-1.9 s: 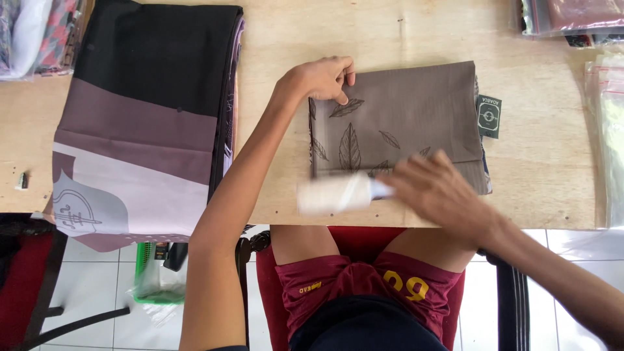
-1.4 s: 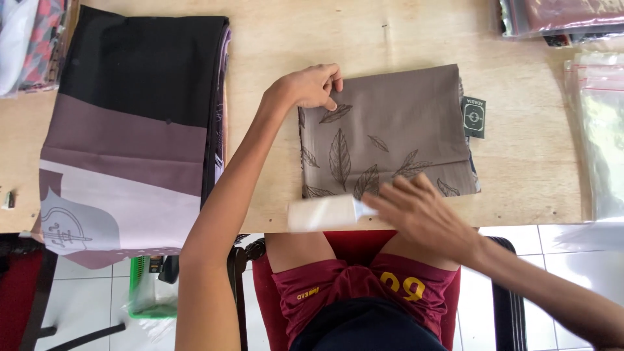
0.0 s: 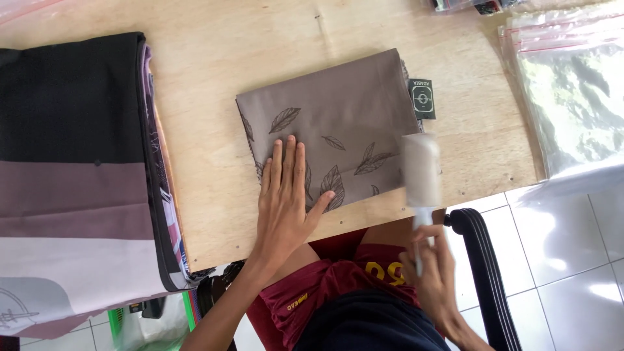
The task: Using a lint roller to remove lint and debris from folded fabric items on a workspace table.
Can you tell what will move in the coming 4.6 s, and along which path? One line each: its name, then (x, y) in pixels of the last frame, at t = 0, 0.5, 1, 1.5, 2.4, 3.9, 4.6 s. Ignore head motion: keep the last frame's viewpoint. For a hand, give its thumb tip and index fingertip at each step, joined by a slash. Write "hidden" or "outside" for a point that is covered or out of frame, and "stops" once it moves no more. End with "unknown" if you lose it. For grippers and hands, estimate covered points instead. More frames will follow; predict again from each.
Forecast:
lint roller with white handle: (421, 179) (444, 170) (348, 146) (375, 135) (395, 167) (435, 115) (349, 173)
right hand: (418, 242)/(412, 243) (438, 232)/(428, 231) (371, 204)/(355, 207) (386, 203)/(370, 201) (403, 231)/(389, 223) (435, 173)/(420, 176) (382, 227)/(385, 209)

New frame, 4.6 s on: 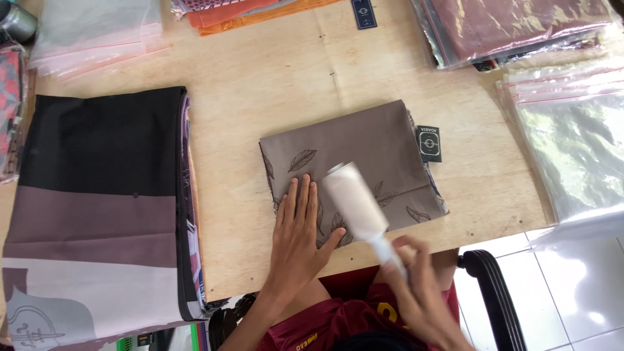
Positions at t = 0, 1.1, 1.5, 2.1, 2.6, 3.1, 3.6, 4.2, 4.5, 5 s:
lint roller with white handle: (359, 210) (331, 171) (377, 138) (346, 149) (341, 152) (342, 154) (344, 155) (483, 175) (538, 183) (419, 182)
left hand: (342, 228)/(314, 184) (345, 228)/(311, 184) (346, 230)/(313, 186) (323, 162)/(300, 126) (327, 165)/(305, 132) (327, 165)/(305, 131) (328, 164)/(305, 131) (333, 176)/(312, 133) (338, 269)/(335, 229) (297, 248)/(300, 241)
right hand: (391, 264)/(394, 246) (359, 211)/(361, 203) (396, 185)/(398, 175) (369, 191)/(368, 180) (362, 193)/(360, 184) (369, 195)/(368, 184) (372, 197)/(372, 186) (461, 225)/(468, 222) (471, 224)/(481, 226) (410, 230)/(429, 215)

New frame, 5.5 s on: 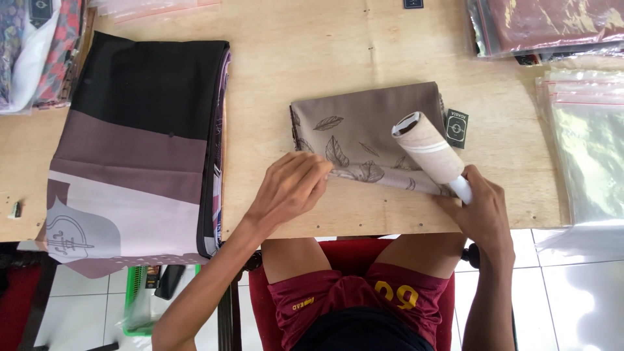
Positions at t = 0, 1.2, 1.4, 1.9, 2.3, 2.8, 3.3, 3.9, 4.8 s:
lint roller with white handle: (435, 156) (314, 113) (311, 105) (329, 118) (325, 157) (349, 242) (353, 203) (444, 199) (421, 190)
folded taupe leaf-print fabric: (369, 137) (371, 152) stops
left hand: (320, 171)/(328, 175) (354, 244)/(368, 199) (354, 245)/(367, 199) (323, 114)/(331, 115) (336, 117)/(335, 117) (332, 121)/(335, 114) (345, 169)/(337, 139) (374, 194)/(359, 149) (375, 196)/(357, 150)
right hand: (435, 196)/(453, 183) (344, 110)/(342, 101) (341, 105)/(340, 95) (354, 121)/(350, 108) (360, 159)/(352, 146) (388, 248)/(380, 230) (358, 252)/(350, 246) (445, 248)/(430, 261) (431, 241)/(421, 248)

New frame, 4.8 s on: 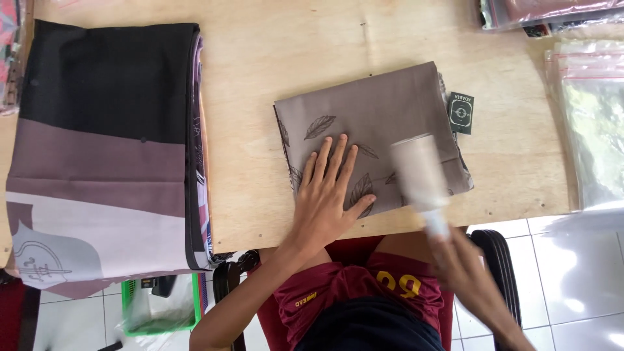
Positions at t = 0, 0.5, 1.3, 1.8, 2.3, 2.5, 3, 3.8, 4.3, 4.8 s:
lint roller with white handle: (423, 182) (479, 159) (455, 142) (452, 111) (419, 91) (456, 80) (454, 78) (428, 151) (449, 146) (430, 156)
left hand: (375, 195)/(355, 146) (375, 196)/(354, 146) (384, 203)/(358, 141) (378, 137)/(361, 94) stops
right hand: (436, 237)/(425, 243) (482, 215)/(480, 212) (465, 203)/(469, 185) (452, 178)/(463, 153) (434, 143)/(433, 127) (462, 135)/(468, 120) (466, 134)/(474, 115) (457, 204)/(459, 187) (472, 207)/(476, 187) (457, 207)/(461, 187)

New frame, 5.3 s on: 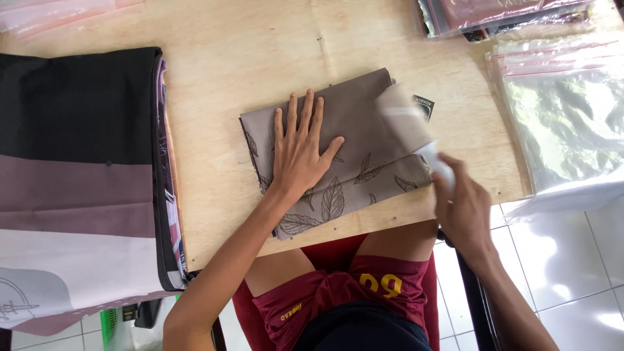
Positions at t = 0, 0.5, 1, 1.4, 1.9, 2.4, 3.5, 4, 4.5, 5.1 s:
lint roller with white handle: (409, 127) (389, 149) (382, 184) (379, 192) (380, 195) (389, 192) (406, 173) (450, 166) stops
left hand: (343, 138)/(322, 100) (343, 138)/(321, 100) (342, 137)/(320, 97) (341, 137)/(319, 97) (340, 137)/(319, 98) (340, 137)/(319, 97) (340, 137)/(321, 97) (390, 251)/(392, 220) (377, 191)/(379, 183) (378, 189)/(382, 189)
right hand: (434, 175)/(439, 158) (417, 194)/(418, 175) (412, 238)/(412, 218) (411, 246)/(409, 225) (407, 249)/(408, 226) (418, 253)/(419, 234) (426, 229)/(428, 213) (459, 226)/(461, 212) (461, 225)/(464, 205) (458, 227)/(463, 206)

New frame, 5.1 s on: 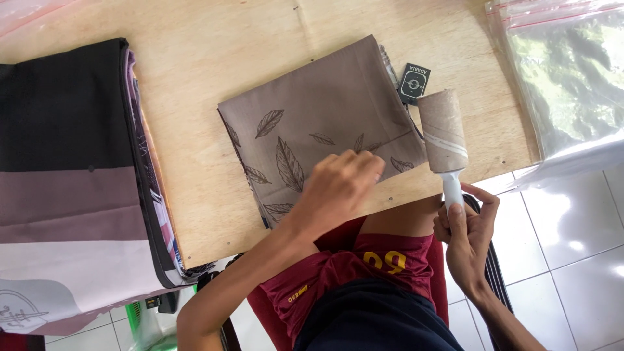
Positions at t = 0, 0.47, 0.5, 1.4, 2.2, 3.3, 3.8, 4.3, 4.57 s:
lint roller with white handle: (445, 141) (431, 150) (431, 151) (422, 147) (335, 33) (257, 27) (271, 8) (437, 26) (427, 37)
left hand: (371, 171)/(375, 171) (400, 263)/(387, 256) (397, 254)/(386, 250) (357, 191)/(343, 117) (268, 99)/(249, 78) (302, 247)/(295, 202) (282, 231)/(279, 214) (274, 218)/(275, 215) (264, 208)/(267, 209)
right hand: (459, 205)/(464, 182) (449, 212)/(445, 194) (448, 214)/(446, 195) (436, 217)/(443, 195) (392, 71)/(387, 47) (360, 159)/(347, 133) (324, 18)/(315, 3) (467, 65)/(475, 37) (369, 214)/(356, 143)

